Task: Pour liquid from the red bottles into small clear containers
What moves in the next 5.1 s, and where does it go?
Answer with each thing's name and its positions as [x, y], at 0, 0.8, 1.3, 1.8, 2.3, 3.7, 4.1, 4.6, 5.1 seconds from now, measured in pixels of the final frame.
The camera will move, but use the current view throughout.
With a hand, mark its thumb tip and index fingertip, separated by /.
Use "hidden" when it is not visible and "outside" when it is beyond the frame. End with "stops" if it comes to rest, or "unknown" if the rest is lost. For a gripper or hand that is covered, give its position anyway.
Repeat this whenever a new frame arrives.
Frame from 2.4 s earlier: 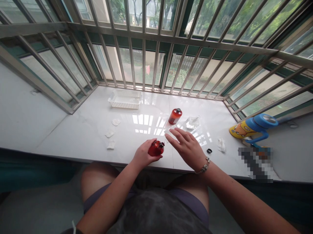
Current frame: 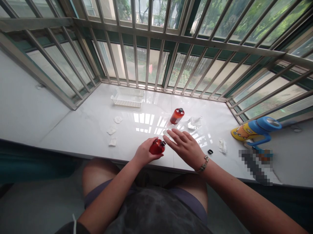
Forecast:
red bottle: [157, 147] [156, 147] [154, 147] [149, 152] [149, 151] [144, 142] [146, 144] [150, 145] [149, 146]
black bottle cap: [210, 152] [210, 152] [210, 152] [210, 152] hidden [172, 146] [156, 142] [152, 143] [152, 144]
small clear square container: [166, 135] [168, 138] [174, 145] [167, 140] stops
left hand: [163, 155]/[159, 138] [162, 156]/[158, 138] [160, 155]/[156, 139] [155, 160]/[149, 142] [154, 158]/[147, 143] [151, 145]/[144, 134] [151, 148]/[146, 135] stops
right hand: [173, 142]/[164, 137] [175, 142]/[166, 135] [169, 148]/[175, 137] [164, 146]/[169, 134] [199, 150]/[201, 145] [169, 149]/[168, 144] [154, 147]/[151, 140] [150, 148]/[150, 137] [150, 150]/[152, 135]

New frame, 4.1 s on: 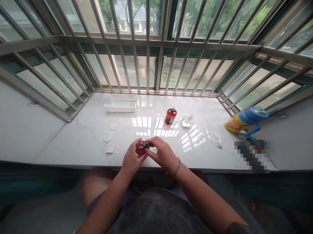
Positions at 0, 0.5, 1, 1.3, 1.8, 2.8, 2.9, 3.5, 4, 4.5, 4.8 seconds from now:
red bottle: [141, 148] [144, 148] [145, 149] [144, 150] [144, 150] [144, 150] [144, 150] [143, 151] [160, 157] [186, 140] [177, 127]
black bottle cap: [147, 146] [144, 147] [144, 148] [143, 147] [144, 148] [143, 148] [143, 149] [143, 149] [163, 154] [192, 135] [181, 122]
left hand: [146, 151]/[140, 139] [147, 153]/[142, 141] [147, 153]/[141, 140] [149, 155]/[141, 140] [149, 155]/[142, 141] [147, 153]/[141, 142] [147, 153]/[140, 142] [147, 154]/[140, 143] [161, 170]/[150, 147] [152, 162]/[152, 152] [153, 163]/[155, 156]
right hand: [148, 150]/[145, 143] [145, 151]/[143, 141] [145, 153]/[145, 139] [144, 157]/[149, 138] [147, 155]/[152, 142] [142, 152]/[148, 142] [142, 153]/[148, 143] [143, 153]/[146, 144] [161, 158]/[168, 149] [188, 137]/[199, 133] [178, 122]/[186, 119]

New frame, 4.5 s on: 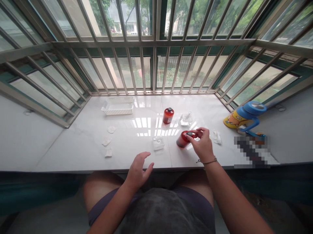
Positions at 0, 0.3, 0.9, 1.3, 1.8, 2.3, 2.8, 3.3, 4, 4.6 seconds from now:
red bottle: [184, 139] [175, 127] [171, 126] stops
black bottle cap: [189, 134] [178, 121] [173, 120] stops
small clear square container: [158, 144] [158, 144] [158, 144] [158, 144] [163, 145] stops
small white plastic tweezers: [218, 138] [218, 138] [218, 138] [218, 137] [195, 133] [171, 144] [165, 145] stops
left hand: [150, 163]/[150, 154] [152, 164]/[154, 157] [161, 155]/[161, 143] [161, 155]/[163, 142] [164, 162]/[167, 147] [166, 164]/[168, 147] [168, 168]/[167, 149] stops
right hand: [186, 136]/[197, 131] [175, 122]/[184, 117] [208, 131]/[210, 127] [216, 139]/[217, 137] [197, 136]/[196, 131] [173, 147]/[171, 139] [164, 150]/[164, 140] [168, 151]/[169, 140] [165, 147]/[163, 138] [164, 152]/[171, 137]

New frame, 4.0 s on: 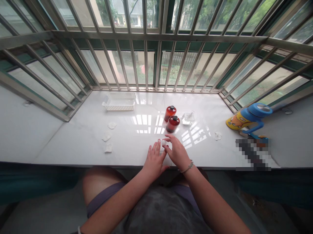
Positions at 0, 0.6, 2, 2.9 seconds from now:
right hand: [165, 145]/[164, 136] [164, 150]/[172, 136] [167, 148]/[171, 138] [166, 144]/[169, 143]

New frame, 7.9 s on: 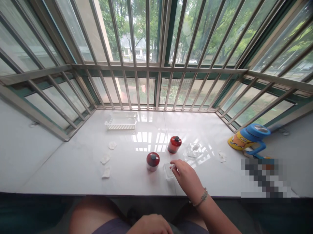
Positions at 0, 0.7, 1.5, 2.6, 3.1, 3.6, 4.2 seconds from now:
small clear square container: [169, 171] [174, 173] [174, 174] stops
small white plastic tweezers: hidden hidden hidden [180, 171] [180, 173] [207, 168] [234, 161]
left hand: outside [176, 189]/[172, 167] [176, 181]/[173, 166] [176, 181]/[171, 165] [176, 181]/[171, 164] [179, 187]/[172, 164] [146, 215]/[146, 216]
right hand: [175, 167]/[171, 165] [172, 170]/[178, 174] [185, 174]/[184, 167] [177, 171]/[177, 168] [179, 173]/[178, 167] [204, 169]/[206, 163] [230, 160]/[236, 162]

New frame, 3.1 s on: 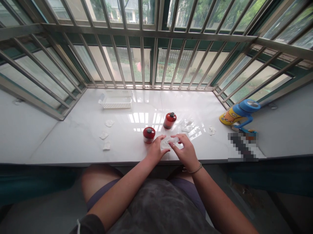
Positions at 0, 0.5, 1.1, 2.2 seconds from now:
small white plastic tweezers: [172, 140] [196, 136] [220, 132] [222, 136]
left hand: [168, 150]/[165, 137] [171, 154]/[165, 136] [142, 173]/[143, 173] [172, 175]/[178, 169]
right hand: [171, 142]/[171, 137] [193, 138]/[196, 134] [217, 132]/[222, 133] [157, 202]/[153, 195]

